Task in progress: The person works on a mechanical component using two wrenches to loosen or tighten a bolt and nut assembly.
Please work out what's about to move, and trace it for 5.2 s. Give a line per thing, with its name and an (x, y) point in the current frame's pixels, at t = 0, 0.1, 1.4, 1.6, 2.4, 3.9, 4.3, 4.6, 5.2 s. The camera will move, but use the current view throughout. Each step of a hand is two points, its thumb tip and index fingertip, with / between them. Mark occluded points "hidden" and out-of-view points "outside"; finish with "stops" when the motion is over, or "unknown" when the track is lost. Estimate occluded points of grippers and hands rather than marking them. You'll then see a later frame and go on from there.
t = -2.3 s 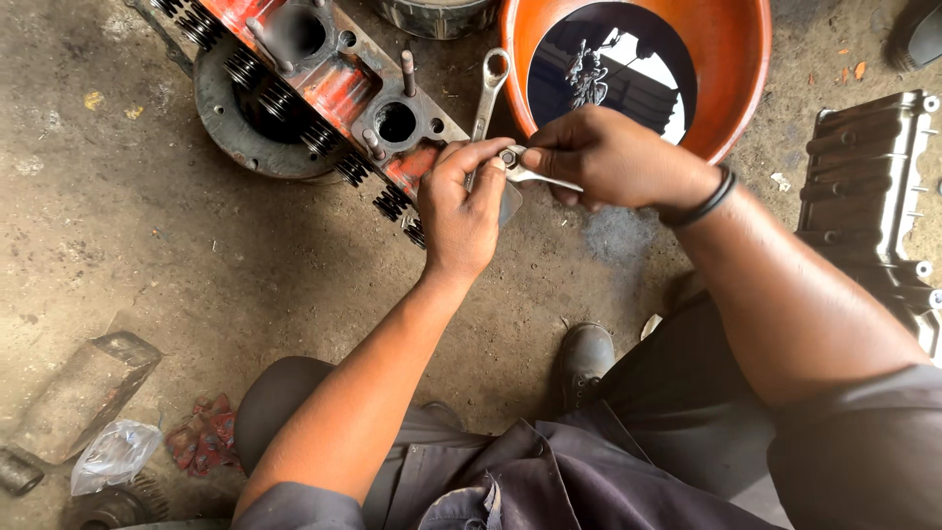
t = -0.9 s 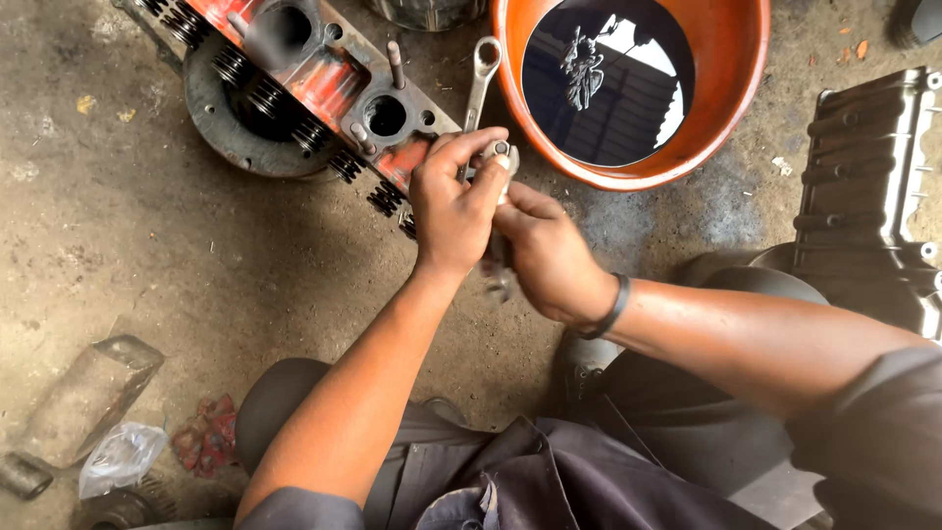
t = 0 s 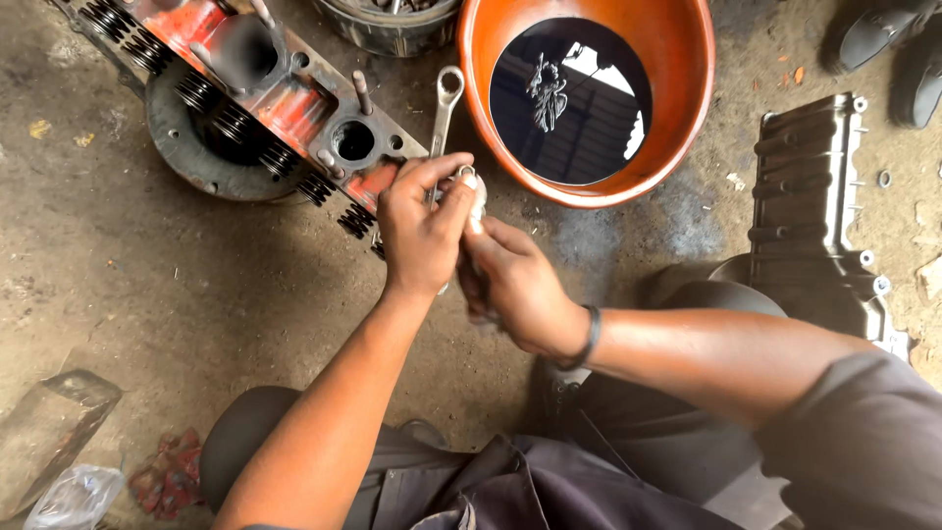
silver open-end wrench: (475, 247) (495, 246) (533, 171) (484, 245) (517, 141) (528, 176) (531, 167) (535, 171) (532, 202)
right hand: (469, 222)/(455, 249) (484, 215)/(475, 257) (478, 166)/(502, 177) (465, 220)/(455, 237) (473, 173)/(506, 163) (486, 174)/(490, 184) (479, 170)/(482, 173) (497, 190)/(493, 178) (488, 202)/(482, 211)

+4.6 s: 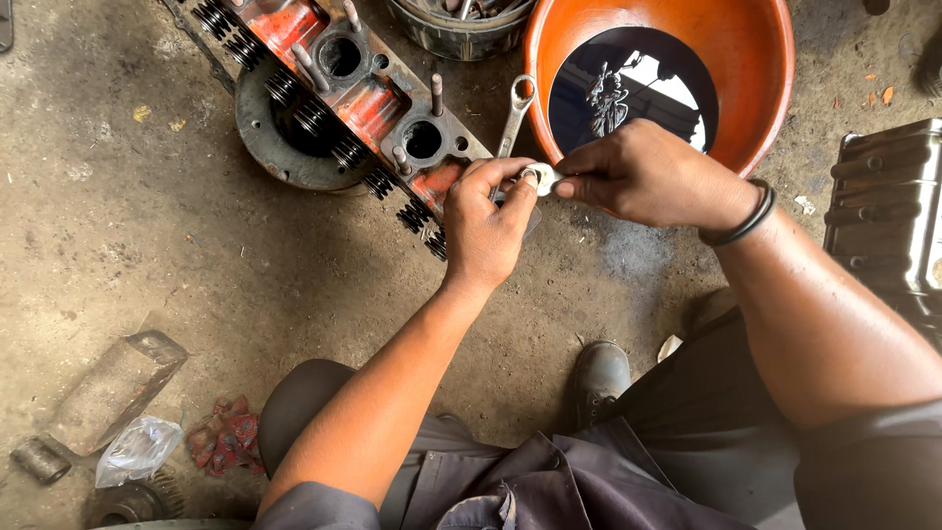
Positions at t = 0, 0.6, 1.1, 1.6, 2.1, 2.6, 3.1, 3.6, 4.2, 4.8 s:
silver open-end wrench: (598, 177) (591, 207) (540, 255) (593, 209) (583, 237) (572, 245) (598, 200) (597, 216) (535, 260) (600, 216)
right hand: (558, 193)/(554, 181) (548, 204)/(540, 213) (538, 223)/(520, 235) (550, 186)/(554, 210) (552, 200)/(546, 228) (547, 215)/(537, 242) (553, 189)/(552, 216) (564, 211)/(568, 235) (530, 220)/(511, 243) (572, 193)/(562, 210)

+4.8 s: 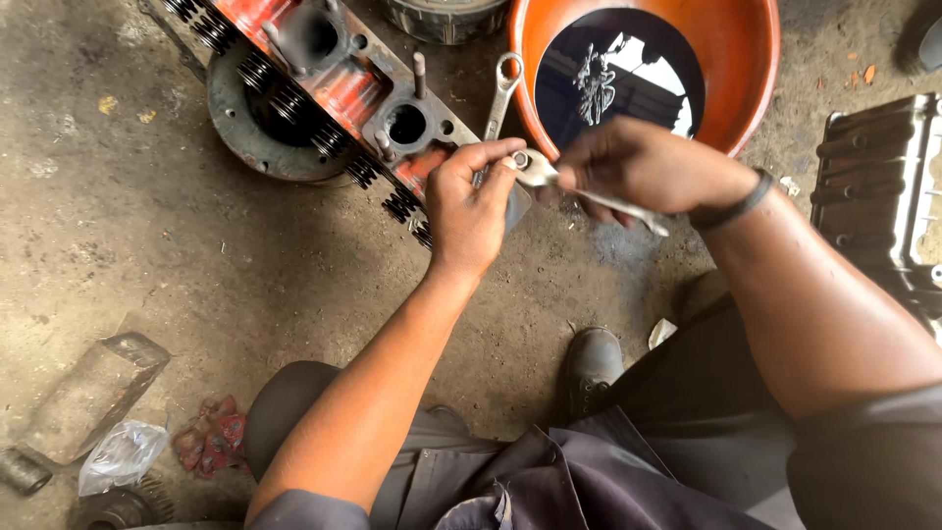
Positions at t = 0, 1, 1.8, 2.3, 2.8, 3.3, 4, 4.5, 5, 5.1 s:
silver open-end wrench: (592, 196) (592, 188) (550, 236) (559, 233) (586, 167) (587, 182) (589, 196) (578, 210) (570, 228) (567, 228)
long silver ring wrench: (490, 138) (498, 135) (488, 141) (485, 133) (475, 134) (489, 134) (500, 136) (503, 135) (510, 137) (512, 137)
small hex nut: (521, 159) (535, 152) (534, 148) (538, 150) (524, 147) (528, 150) (538, 142) stops
left hand: (510, 155)/(521, 140) (501, 146)/(529, 147) (490, 164)/(517, 151) (490, 151)/(515, 138) (506, 148)/(512, 139) (491, 156)/(517, 143) (495, 177)/(520, 145) (499, 176)/(525, 143) (511, 180)/(530, 147) (511, 181)/(532, 148)
right hand: (563, 173)/(554, 191) (573, 191)/(562, 193) (542, 215)/(537, 229) (545, 207)/(537, 228) (571, 168)/(549, 179) (574, 188)/(568, 207) (574, 196)/(587, 219) (564, 207)/(578, 234) (560, 220)/(560, 250) (559, 219)/(563, 252)

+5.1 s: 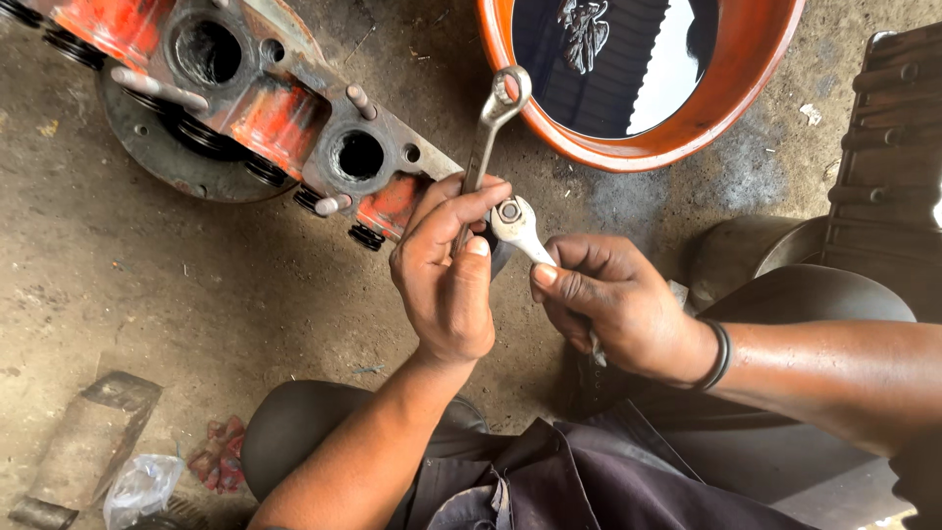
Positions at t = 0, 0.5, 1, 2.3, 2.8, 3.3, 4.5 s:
silver open-end wrench: (555, 277) (543, 289) (516, 263) (619, 320) (536, 263) (524, 255) (514, 241)
long silver ring wrench: (471, 187) (487, 184) (444, 167) (642, 295) (570, 283) (560, 274) (524, 336)
small hex nut: (509, 212) (525, 215) (493, 223) (505, 241) stops
left hand: (475, 250)/(499, 195) (487, 247)/(513, 196) (454, 192)/(478, 168) (616, 275)/(621, 297) (535, 256)/(558, 268) (526, 265)/(555, 270) (511, 258)/(542, 264)
right hand: (544, 269)/(552, 304) (535, 280)/(521, 305) (502, 247)/(486, 262) (623, 303)/(590, 303) (544, 301)/(520, 287) (536, 285)/(509, 271) (532, 284)/(509, 326)

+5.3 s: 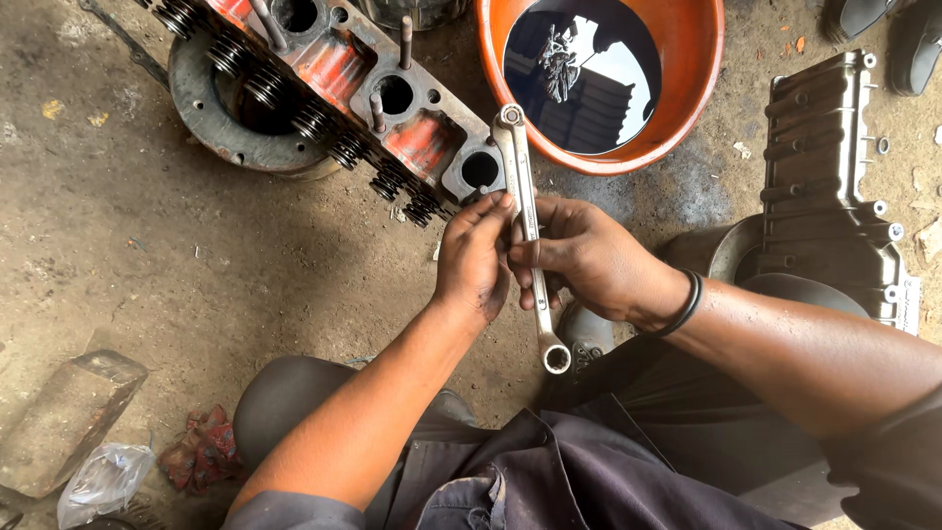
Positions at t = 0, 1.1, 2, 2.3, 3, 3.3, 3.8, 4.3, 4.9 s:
silver open-end wrench: (514, 199) (509, 188) (505, 178) (501, 176) (511, 203) (511, 198) (512, 192) (513, 190) (509, 205)
long silver ring wrench: (531, 238) (465, 229) (456, 217) (456, 217) (462, 228) (465, 225) (470, 219) (464, 216) (438, 241)
left hand: (504, 194)/(517, 203) (473, 198)/(518, 191) (472, 196)/(505, 194) (467, 193)/(502, 194) (485, 224)/(519, 205) (485, 219)/(508, 212) (477, 221)/(479, 234) (469, 216)/(475, 229) (429, 229)/(418, 227)
right hand: (514, 248)/(501, 235) (472, 198)/(448, 226) (466, 171)/(442, 209) (458, 184)/(446, 212) (527, 172)/(517, 206) (510, 181)/(480, 215) (512, 169)/(501, 210) (513, 157)/(503, 212) (481, 197)/(439, 221)

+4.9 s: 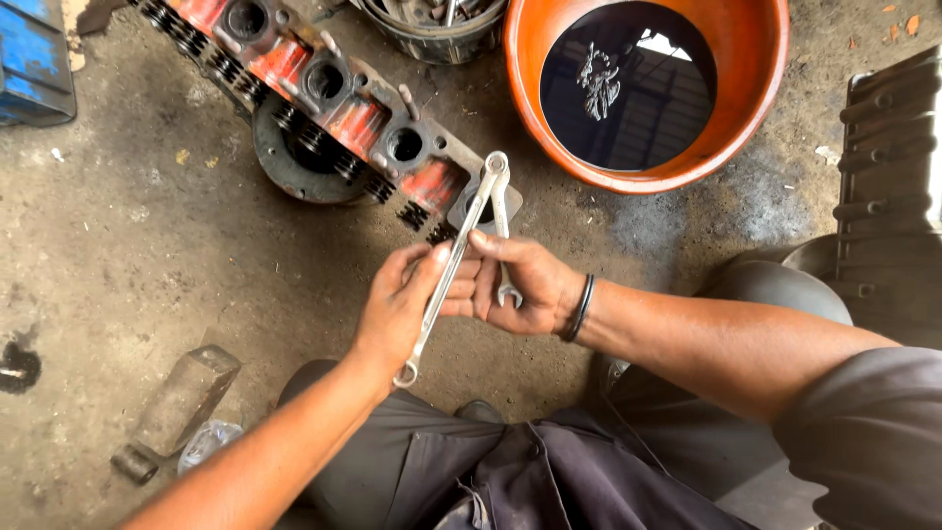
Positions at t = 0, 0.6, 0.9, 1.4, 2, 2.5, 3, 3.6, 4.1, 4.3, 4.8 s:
silver open-end wrench: (503, 238) (501, 241) (482, 240) (471, 274) (427, 196) (450, 195) (456, 192) (403, 209) (473, 204) (498, 217) (505, 235)
long silver ring wrench: (450, 268) (453, 270) (485, 276) (479, 309) (425, 207) (446, 191) (451, 191) (393, 200) (445, 211) (418, 184) (450, 184)
left hand: (436, 260)/(437, 254) (452, 268)/(467, 271) (505, 299)/(468, 271) (466, 248)/(503, 260) (455, 158)/(461, 172) (480, 166)/(496, 148) (482, 172)/(499, 145) (405, 159)/(436, 162) (450, 150)/(491, 159) (426, 141)/(460, 152) (478, 155)/(495, 150)
right hand: (476, 233)/(441, 254) (473, 225)/(462, 248) (456, 222)/(472, 273) (466, 273)/(464, 299) (483, 129)/(507, 123) (477, 156)/(500, 144) (483, 159)/(499, 147) (449, 240)/(468, 233) (468, 224)/(469, 232) (492, 222)/(493, 238) (506, 240)/(501, 253)

